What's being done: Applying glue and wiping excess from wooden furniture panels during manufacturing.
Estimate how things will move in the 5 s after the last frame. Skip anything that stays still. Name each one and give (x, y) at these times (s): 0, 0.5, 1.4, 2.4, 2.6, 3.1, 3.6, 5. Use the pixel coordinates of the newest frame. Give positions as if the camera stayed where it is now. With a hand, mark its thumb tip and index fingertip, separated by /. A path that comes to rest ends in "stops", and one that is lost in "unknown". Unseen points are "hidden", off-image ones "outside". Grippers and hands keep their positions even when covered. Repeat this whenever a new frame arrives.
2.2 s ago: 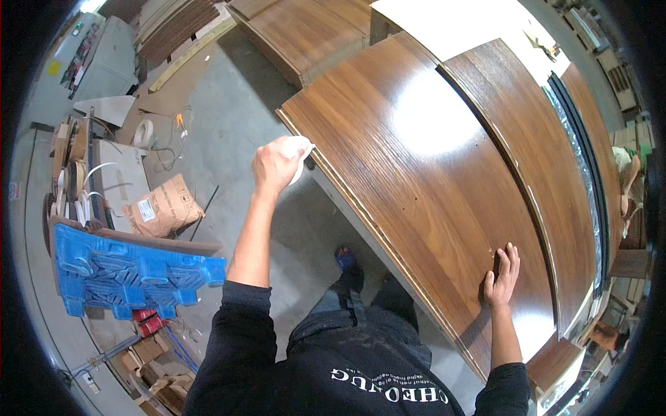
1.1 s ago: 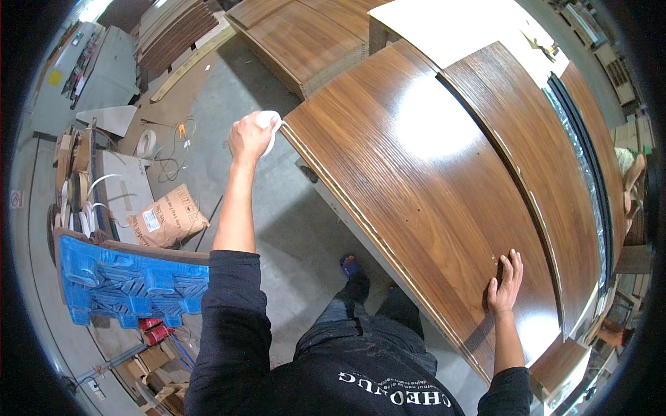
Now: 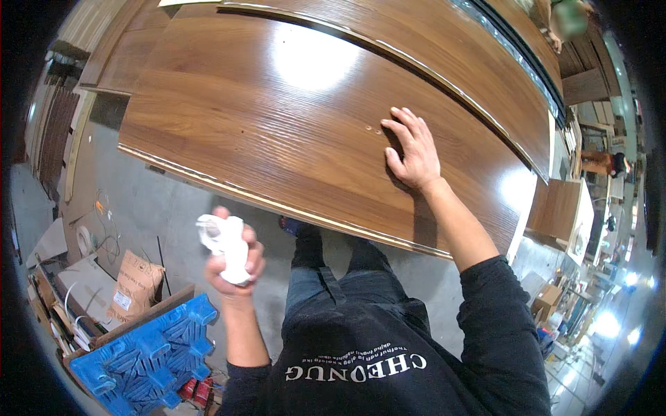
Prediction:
small glue bottle wrapped in white cloth: (228, 246) (378, 314) (476, 272) (473, 268) (474, 268) (465, 266) (459, 265) (441, 260)
left hand: (220, 263)/(220, 205) (376, 326)/(386, 288) (482, 273)/(476, 263) (477, 269)/(473, 259) (477, 268)/(475, 260) (470, 267)/(464, 260) (465, 264)/(458, 258) (451, 256)/(438, 255)
right hand: (391, 150)/(387, 123) (446, 191)/(449, 172) (493, 192)/(499, 176) stops

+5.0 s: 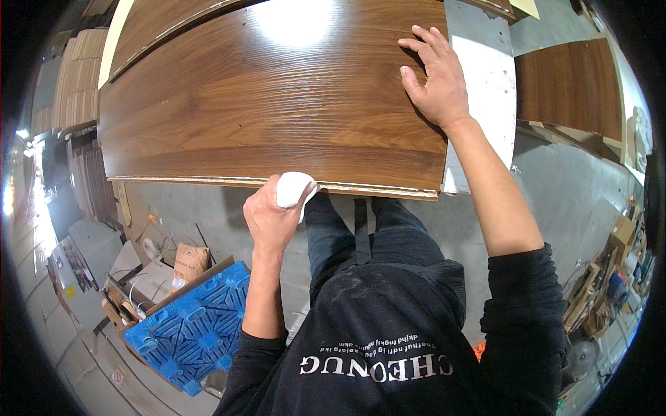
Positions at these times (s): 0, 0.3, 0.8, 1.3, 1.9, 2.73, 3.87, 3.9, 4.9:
small glue bottle wrapped in white cloth: (296, 191) (285, 190) (265, 189) (253, 187) (234, 182) (216, 177) (135, 202) (127, 200) (165, 178)
left hand: (315, 183)/(293, 185) (305, 181)/(282, 183) (282, 181)/(263, 183) (268, 183)/(250, 182) (249, 181)/(233, 182) (230, 177)/(215, 177) (110, 194)/(137, 152) (100, 193)/(126, 146) (155, 180)/(186, 148)
right hand: (406, 67)/(404, 43) (411, 67)/(408, 43) (417, 71)/(413, 44) (344, 63)/(352, 31) (355, 63)/(359, 33) (375, 59)/(375, 32) (384, 66)/(383, 41) (384, 66)/(383, 41) (304, 30)/(322, 2)

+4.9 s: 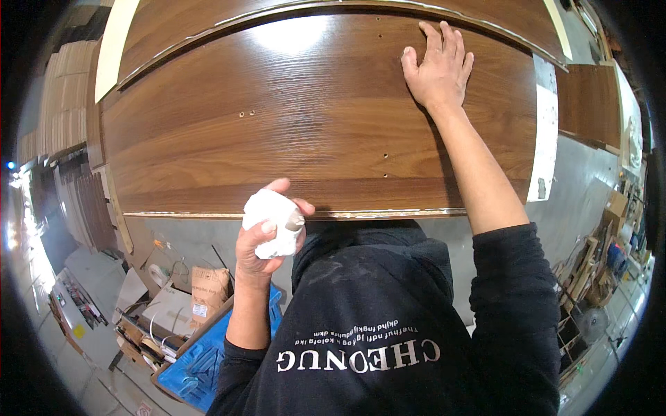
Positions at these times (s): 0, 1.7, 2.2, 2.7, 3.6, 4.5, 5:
small glue bottle wrapped in white cloth: (273, 223) (300, 217) (301, 217) (288, 217) (266, 217) (234, 214) (220, 211)
left hand: (267, 228)/(287, 179) (315, 216)/(303, 212) (313, 218)/(300, 212) unknown

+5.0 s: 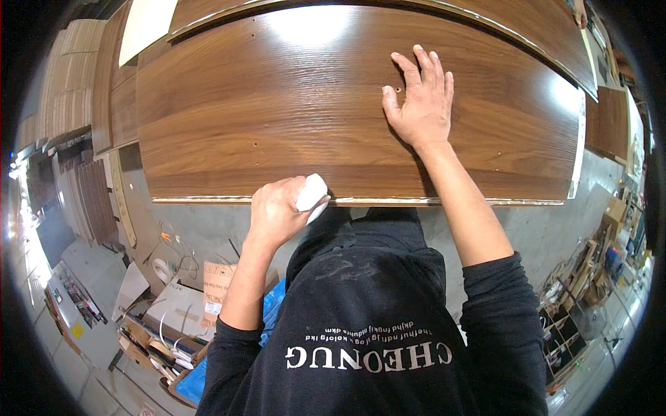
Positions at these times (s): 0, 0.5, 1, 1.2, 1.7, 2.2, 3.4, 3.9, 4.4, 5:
small glue bottle wrapped in white cloth: (313, 196) (289, 194) (267, 195) (258, 195) (232, 196) (214, 193) (212, 196) (201, 192) (195, 191) (181, 191)
left hand: (326, 198)/(310, 195) (302, 197)/(288, 194) (280, 197)/(265, 194) (271, 196)/(256, 194) (242, 196)/(228, 195) (223, 194)/(212, 194) (220, 195)/(211, 193) (209, 191)/(200, 191) (204, 191)/(193, 189) (190, 188)/(182, 187)
right hand: (391, 88)/(399, 56) (400, 85)/(407, 54) (405, 85)/(412, 55) (409, 85)/(415, 55) (417, 84)/(422, 55) (423, 88)/(426, 59) (403, 95)/(410, 68) (417, 83)/(419, 54) unknown

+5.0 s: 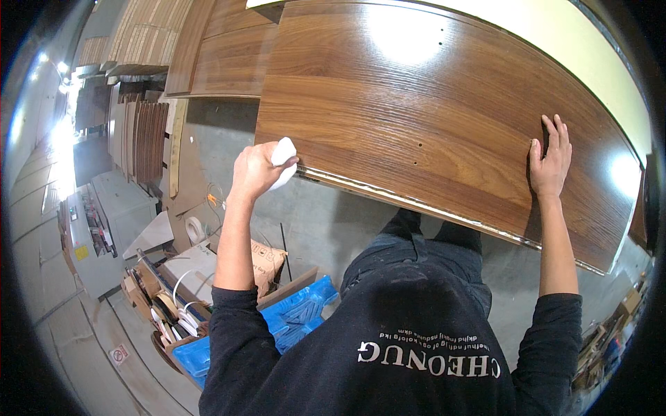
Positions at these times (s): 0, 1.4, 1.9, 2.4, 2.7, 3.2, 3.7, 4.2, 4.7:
small glue bottle wrapped in white cloth: (284, 159) (257, 151) (246, 149) (242, 149) (232, 147) (299, 267) (320, 295) (285, 277) (410, 115)
left hand: (297, 160)/(285, 156) (267, 152)/(259, 147) (258, 148)/(249, 145) (250, 148)/(242, 144) (239, 146)/(232, 145) (280, 256)/(291, 250) (303, 285)/(316, 281) (267, 258)/(285, 260) (400, 64)/(432, 100)

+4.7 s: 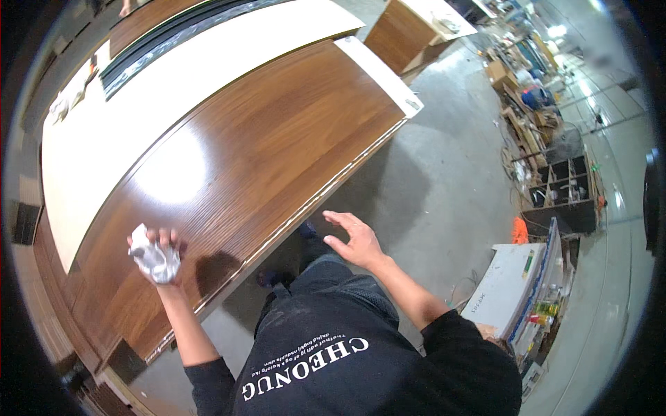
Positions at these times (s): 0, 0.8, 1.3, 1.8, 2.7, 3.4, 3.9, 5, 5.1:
small glue bottle wrapped in white cloth: (154, 258) (169, 204) (165, 208) (166, 209) (168, 206) (169, 205) (170, 203) (289, 146) (306, 134)
left hand: (129, 240)/(150, 241) (151, 194)/(165, 184) (146, 199)/(161, 190) (147, 199)/(162, 192) (149, 197)/(161, 188) (152, 195)/(163, 187) (152, 196)/(163, 185) (261, 134)/(281, 121) (281, 123)/(302, 112)
right hand: (326, 241)/(325, 216) (392, 142)/(406, 124) (389, 145)/(400, 124) (389, 146)/(400, 124) (381, 155)/(390, 133) (388, 157)/(393, 134) (400, 138)/(412, 115) (450, 75)/(452, 74) (450, 65)/(455, 64)

